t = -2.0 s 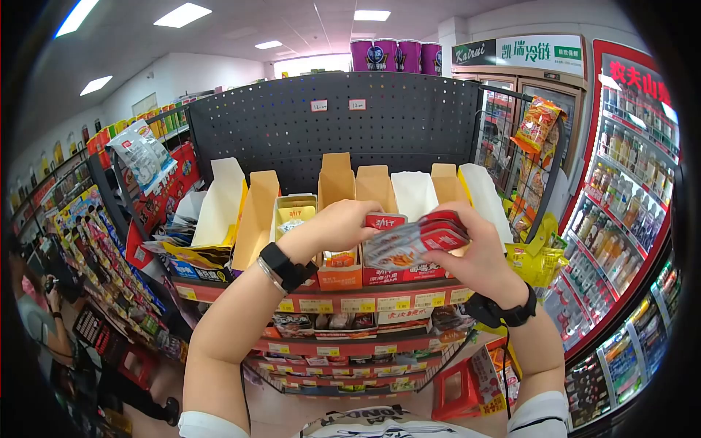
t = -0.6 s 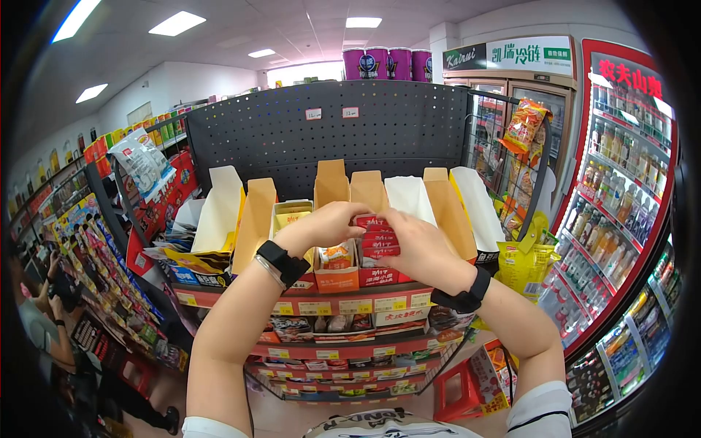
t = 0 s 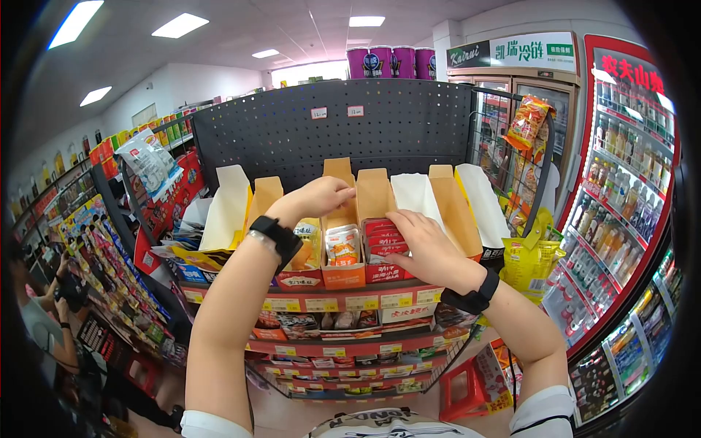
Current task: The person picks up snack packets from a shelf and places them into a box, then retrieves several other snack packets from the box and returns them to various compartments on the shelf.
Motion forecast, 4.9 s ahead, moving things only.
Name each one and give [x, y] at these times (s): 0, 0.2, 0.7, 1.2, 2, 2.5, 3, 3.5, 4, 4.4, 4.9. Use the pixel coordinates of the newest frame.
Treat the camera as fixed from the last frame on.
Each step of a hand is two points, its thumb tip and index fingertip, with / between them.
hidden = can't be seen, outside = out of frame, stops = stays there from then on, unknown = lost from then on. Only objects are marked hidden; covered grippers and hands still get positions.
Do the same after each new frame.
left hand: [353, 197]/[350, 197] [336, 231]/[336, 217] [333, 248]/[336, 237] [345, 240]/[340, 232] [330, 262]/[337, 227] [355, 379]/[364, 364] [382, 413]/[381, 402] [477, 425]/[476, 414] [489, 399]/[487, 390] [505, 380]/[503, 374] [495, 400]/[489, 398]
right hand: [391, 257]/[393, 216] [393, 257]/[393, 219] [395, 257]/[394, 221] [397, 259]/[394, 222] [401, 270]/[403, 220] [453, 359]/[467, 328] [502, 434]/[523, 417] outside/[567, 435] [557, 415]/[567, 402] [562, 381]/[567, 371] [534, 371]/[531, 370]

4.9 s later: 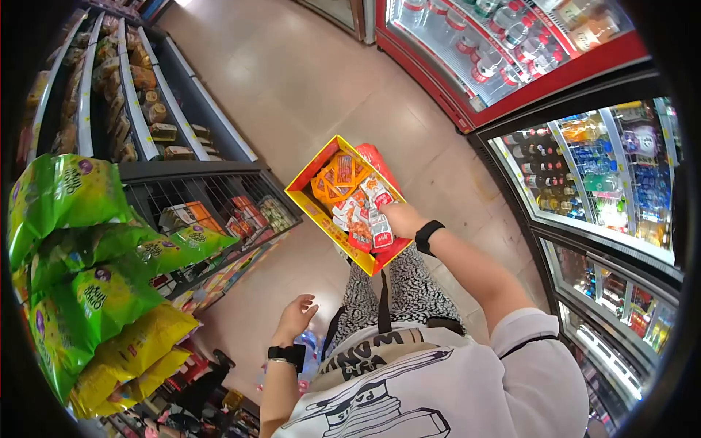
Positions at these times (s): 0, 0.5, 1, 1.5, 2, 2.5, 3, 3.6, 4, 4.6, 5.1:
white and red snack packet: [380, 230] [380, 230] [378, 230] [359, 260] [334, 273] [333, 273] hidden hidden hidden hidden hidden
white and red snack packet: hidden hidden hidden [367, 220] [376, 230] [371, 229] [334, 266] [325, 274] [318, 275] [298, 277] [257, 300]
white and red snack packets: [376, 194] [376, 194] [376, 194] [376, 194] [376, 194] [376, 194] [376, 194] [374, 198] [374, 208] [326, 232] [267, 200]
left hand: [318, 307]/[313, 298] [349, 277]/[348, 270] [354, 282]/[354, 275] [343, 262]/[349, 258] [326, 264]/[334, 259] [322, 264]/[334, 258] [339, 262]/[344, 258] [330, 270]/[336, 267] [323, 269]/[328, 266] [305, 260]/[311, 245] [249, 268]/[252, 240]
right hand: [392, 218]/[387, 215] [386, 226]/[387, 225] [380, 222]/[388, 220] [360, 250]/[356, 252] [377, 229]/[382, 225] [382, 226]/[383, 221] [350, 261]/[347, 258] [374, 202]/[382, 195] [373, 213]/[376, 210] [334, 258]/[320, 242] [302, 251]/[303, 245]

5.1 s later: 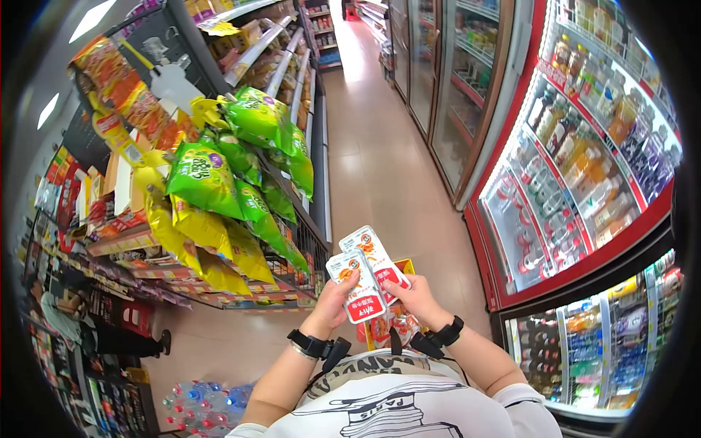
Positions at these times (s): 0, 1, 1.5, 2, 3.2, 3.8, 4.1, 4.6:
white and red snack packet: [356, 286] [253, 328] [182, 367] [181, 416] [135, 325] [129, 296] [112, 293] [113, 294]
white and red snack packets: [373, 256] [275, 310] [212, 356] [180, 389] [133, 312] [134, 270] [121, 266] hidden
left hand: [357, 273]/[364, 264] [247, 313]/[243, 305] [193, 361]/[186, 352] [185, 408]/[183, 394] [141, 336]/[161, 319] [135, 300]/[156, 292] [122, 289]/[143, 298] [118, 304]/[137, 301]
right hand: [385, 285]/[382, 286] [294, 349]/[291, 332] [218, 377]/[219, 356] [191, 411]/[187, 393] [139, 328]/[135, 314] [133, 291]/[134, 276] [110, 290]/[110, 251] [118, 287]/[121, 270]

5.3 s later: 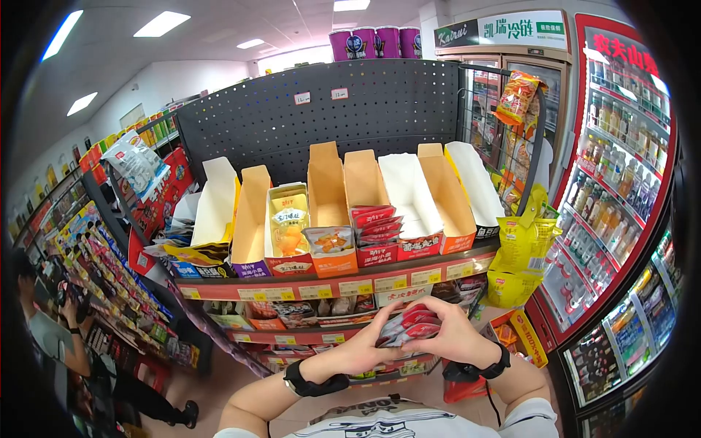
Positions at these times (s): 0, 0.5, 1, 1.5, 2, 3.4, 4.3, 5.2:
stack of red and silver snack packets: [377, 228] [377, 228] [381, 222] [372, 197] [374, 201] hidden hidden hidden
white and red snack packet: [407, 327] [468, 290] [459, 253] [408, 217] [395, 225] [370, 224] [370, 218] [369, 217]
left hand: [404, 352]/[404, 304] [398, 279]/[403, 209] [369, 235]/[369, 203] [359, 211]/[358, 192] [364, 216]/[356, 190] [341, 223]/[360, 197] [360, 238]/[364, 202] [353, 227]/[351, 188]
right hand: [406, 347]/[408, 313] [472, 297]/[479, 268] [465, 265]/[470, 234] [415, 226]/[423, 202] [403, 231]/[408, 209] [385, 222]/[373, 201] [368, 244]/[370, 185] [373, 243]/[367, 192]

